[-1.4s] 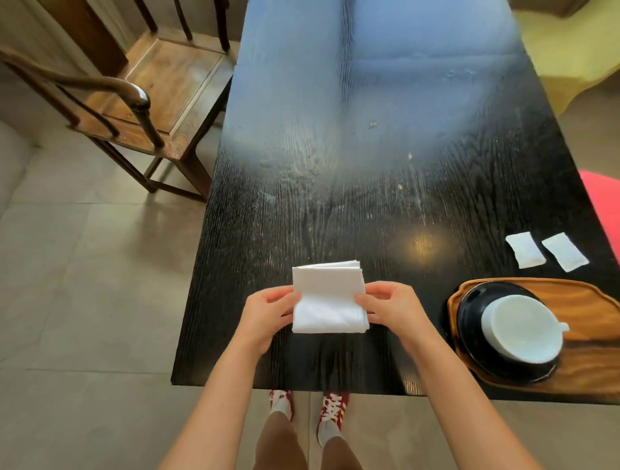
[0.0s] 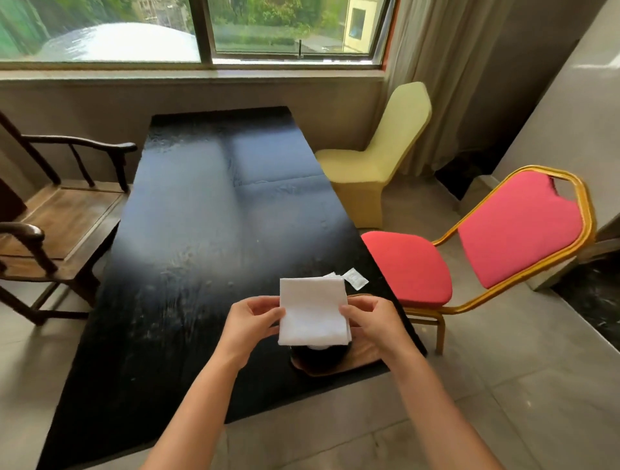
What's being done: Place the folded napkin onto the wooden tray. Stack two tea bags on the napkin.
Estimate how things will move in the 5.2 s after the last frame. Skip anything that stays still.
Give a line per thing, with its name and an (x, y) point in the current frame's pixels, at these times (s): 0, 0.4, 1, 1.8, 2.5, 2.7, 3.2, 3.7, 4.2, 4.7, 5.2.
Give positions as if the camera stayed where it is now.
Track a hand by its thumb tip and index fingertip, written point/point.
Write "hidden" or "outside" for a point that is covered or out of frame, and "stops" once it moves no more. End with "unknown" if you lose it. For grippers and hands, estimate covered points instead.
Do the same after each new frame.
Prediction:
white folded napkin: (314, 311) (362, 300) (365, 302) (360, 317) (358, 322) stops
tea bag sachet: (331, 275) (331, 275) (331, 275) (331, 275) (331, 275) (331, 275) (334, 283) (339, 276) (359, 262) (372, 276) (372, 281)
tea bag sachet: (356, 279) (356, 279) (356, 279) (356, 279) (356, 279) (356, 279) (354, 277) (361, 258) (367, 262) (375, 275) (376, 280)
left hand: (283, 308)/(286, 297) (341, 299)/(342, 289) (350, 298)/(349, 290) (400, 354)/(377, 324) (392, 345)/(372, 326) (370, 294)/(365, 292) (330, 284)/(322, 270) (337, 276)/(332, 272) (357, 258)/(357, 257) (351, 276)/(369, 293) (363, 277)/(366, 275)
right hand: (339, 306)/(339, 301) (389, 290)/(385, 286) (382, 289)/(380, 287) (381, 315)/(371, 287) (372, 315)/(360, 293) (372, 281)/(367, 273) (356, 278)/(361, 273) (364, 255)/(361, 255) (364, 253)/(360, 247) (377, 272)/(378, 273) (379, 277)/(371, 287)

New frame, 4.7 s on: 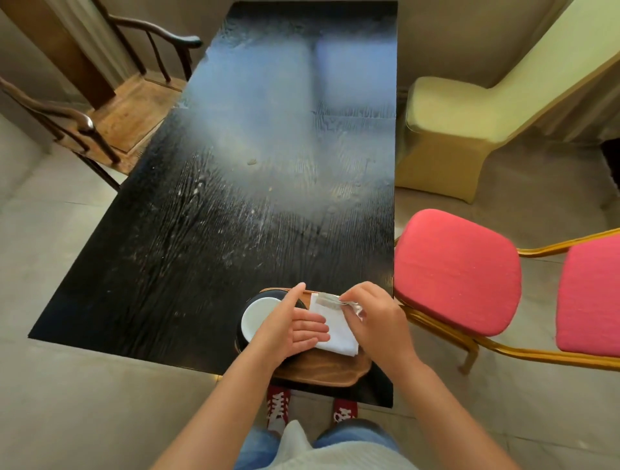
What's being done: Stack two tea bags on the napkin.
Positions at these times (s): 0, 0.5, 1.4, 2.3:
tea bag sachet: (334, 302) (334, 307) (324, 371) (327, 366)
tea bag sachet: (338, 303) (338, 309) (326, 371) (330, 367)
left hand: (310, 289)/(326, 319) (316, 301)/(322, 300) (306, 368)/(311, 361) (310, 366)/(311, 357)
right hand: (344, 300)/(344, 302) (349, 304)/(339, 310) (337, 370)/(335, 371) (343, 360)/(341, 365)

